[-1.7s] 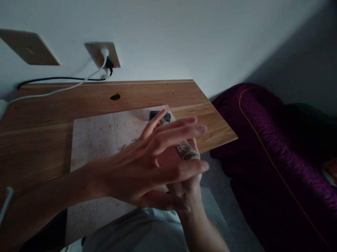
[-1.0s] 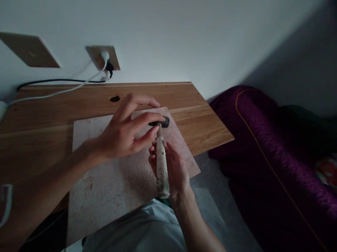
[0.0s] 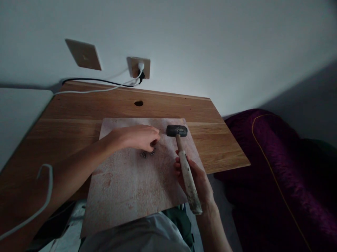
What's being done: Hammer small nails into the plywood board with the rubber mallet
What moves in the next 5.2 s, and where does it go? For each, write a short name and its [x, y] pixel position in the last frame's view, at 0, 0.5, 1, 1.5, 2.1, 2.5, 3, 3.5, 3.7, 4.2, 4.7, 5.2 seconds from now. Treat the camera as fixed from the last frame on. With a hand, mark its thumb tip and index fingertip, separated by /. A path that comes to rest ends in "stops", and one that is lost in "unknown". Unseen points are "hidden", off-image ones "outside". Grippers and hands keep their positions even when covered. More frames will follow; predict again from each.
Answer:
rubber mallet with pale handle: [183, 158] [193, 157] [187, 164] [202, 159] [191, 157] [189, 158] [186, 153] [194, 153] stops
small metal nail: hidden hidden [172, 120] [171, 126] [170, 126] [169, 126] [169, 125] [177, 124] [176, 124] [175, 126] stops
left hand: [150, 146]/[150, 148] [153, 133]/[153, 135] [169, 123]/[174, 121] [169, 127]/[173, 127] [167, 127]/[172, 127] [167, 127]/[171, 126] [167, 126]/[171, 127] [176, 125]/[180, 126] [174, 126]/[179, 126] [172, 127]/[176, 128] [174, 128]/[175, 126] [174, 129]/[173, 126]
right hand: [185, 156]/[180, 152] [199, 156]/[189, 151] [190, 160]/[182, 158] [205, 155]/[196, 152] [187, 158]/[185, 161] [185, 159]/[185, 155] [180, 150]/[181, 142] [192, 150]/[190, 145] stops

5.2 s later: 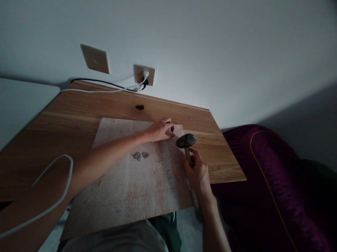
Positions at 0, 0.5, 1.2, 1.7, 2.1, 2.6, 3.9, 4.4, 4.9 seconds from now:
rubber mallet with pale handle: [189, 160] [189, 160] [190, 160] [190, 160] [190, 160] [189, 160] [199, 145] [186, 144] [189, 145]
right hand: [186, 157]/[185, 151] [186, 157]/[186, 152] [185, 157]/[186, 151] [185, 157]/[186, 151] [185, 157]/[186, 152] [185, 157]/[186, 151] [193, 141]/[196, 135] [181, 141]/[182, 137] [183, 141]/[185, 137]

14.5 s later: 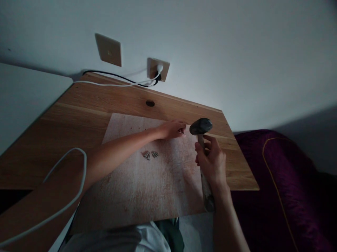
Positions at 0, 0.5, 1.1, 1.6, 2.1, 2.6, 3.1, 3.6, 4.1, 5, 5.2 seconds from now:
rubber mallet with pale handle: [202, 146] [194, 149] [196, 159] stops
small metal nail: hidden hidden hidden hidden hidden [172, 132] [178, 125] [177, 129] stops
left hand: [184, 137]/[182, 135] [183, 142]/[187, 130] [185, 140]/[189, 127] [159, 154]/[161, 153] [154, 154]/[156, 156] [168, 134]/[169, 136] [176, 126]/[182, 128] [176, 131]/[176, 132] stops
right hand: [196, 142]/[198, 139] [190, 145]/[192, 141] [192, 155]/[194, 152] stops

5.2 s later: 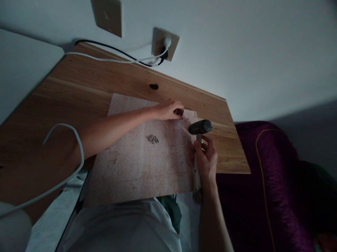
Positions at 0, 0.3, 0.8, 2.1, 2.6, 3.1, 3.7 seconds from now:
rubber mallet with pale handle: [199, 143] [199, 143] [202, 147] [187, 135] [192, 150] stops
left hand: [180, 118]/[179, 117] [179, 117]/[179, 119] [181, 119]/[180, 118] [180, 124]/[182, 115] [179, 124]/[185, 114] [166, 143]/[168, 140] [160, 141]/[162, 147]
right hand: [196, 140]/[198, 137] [195, 140]/[195, 139] [198, 135]/[200, 134] [183, 129]/[182, 123] [189, 143]/[190, 146] [189, 143]/[189, 147] [189, 144]/[189, 149]

